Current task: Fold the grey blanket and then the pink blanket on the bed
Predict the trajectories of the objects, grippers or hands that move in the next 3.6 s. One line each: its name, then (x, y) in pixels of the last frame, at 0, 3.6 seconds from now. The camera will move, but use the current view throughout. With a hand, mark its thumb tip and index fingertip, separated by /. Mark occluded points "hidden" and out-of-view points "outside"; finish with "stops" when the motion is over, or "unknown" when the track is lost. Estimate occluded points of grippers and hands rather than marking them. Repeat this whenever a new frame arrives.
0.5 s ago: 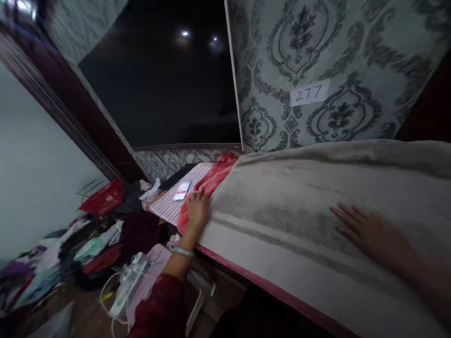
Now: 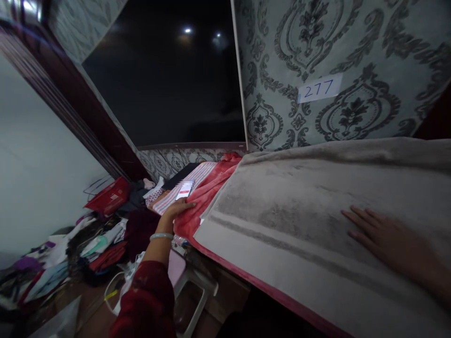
grey blanket: (321, 211) (341, 227)
left hand: (199, 204)/(193, 204) (247, 167)/(246, 163)
right hand: (350, 233)/(341, 213) outside

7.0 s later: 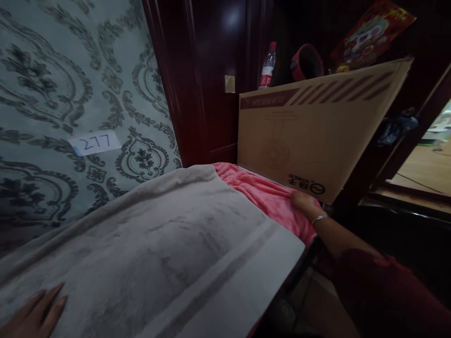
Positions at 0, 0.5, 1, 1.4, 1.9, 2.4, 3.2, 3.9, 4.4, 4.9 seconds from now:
pink blanket: (268, 197) (252, 186) (243, 183) (242, 180) (238, 179) (235, 181) (254, 184) (261, 186) hidden hidden
right hand: (284, 195)/(287, 193) (250, 171)/(249, 172) (235, 172)/(238, 175) (241, 168)/(240, 168) (248, 171)/(246, 172) (230, 169)/(229, 167) (268, 180)/(270, 183) (297, 188)/(295, 183) unknown

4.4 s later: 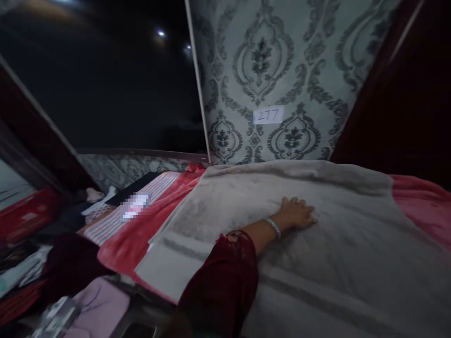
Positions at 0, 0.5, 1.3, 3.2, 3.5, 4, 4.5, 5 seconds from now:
pink blanket: (151, 221) (151, 221) hidden (153, 222) (152, 222) (175, 203) (164, 213) (160, 217)
left hand: (318, 220)/(313, 209) (233, 243)/(235, 222) unknown

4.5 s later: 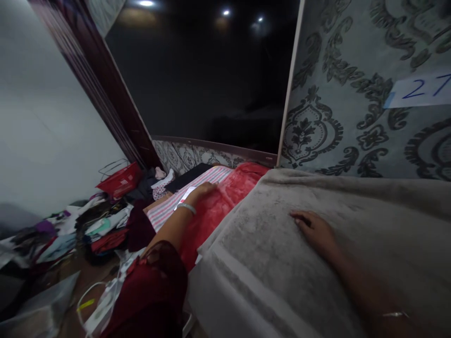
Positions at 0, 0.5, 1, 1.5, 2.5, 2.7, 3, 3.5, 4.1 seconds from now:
pink blanket: (211, 211) (207, 216) (205, 219) (205, 222) (201, 228) stops
left hand: (217, 183)/(213, 190) (177, 221)/(174, 228) (176, 232)/(165, 236) (174, 232)/(169, 234) (241, 245)/(241, 223) (239, 242)/(239, 220) (237, 237)/(239, 217) (236, 234)/(237, 215) (426, 309)/(424, 273)
right hand: (296, 219)/(288, 216) (296, 219)/(289, 216) (297, 220)/(291, 216) (290, 235)/(285, 223) (345, 298)/(332, 262) (430, 336)/(414, 291) outside/(435, 297) outside/(438, 296) outside/(441, 285)

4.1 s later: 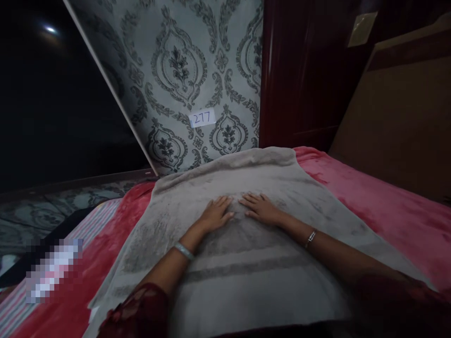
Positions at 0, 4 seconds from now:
grey blanket: (233, 225) (240, 219)
left hand: (232, 215)/(231, 201) (149, 205)/(150, 204)
right hand: (244, 213)/(238, 202) (314, 179)/(313, 177)

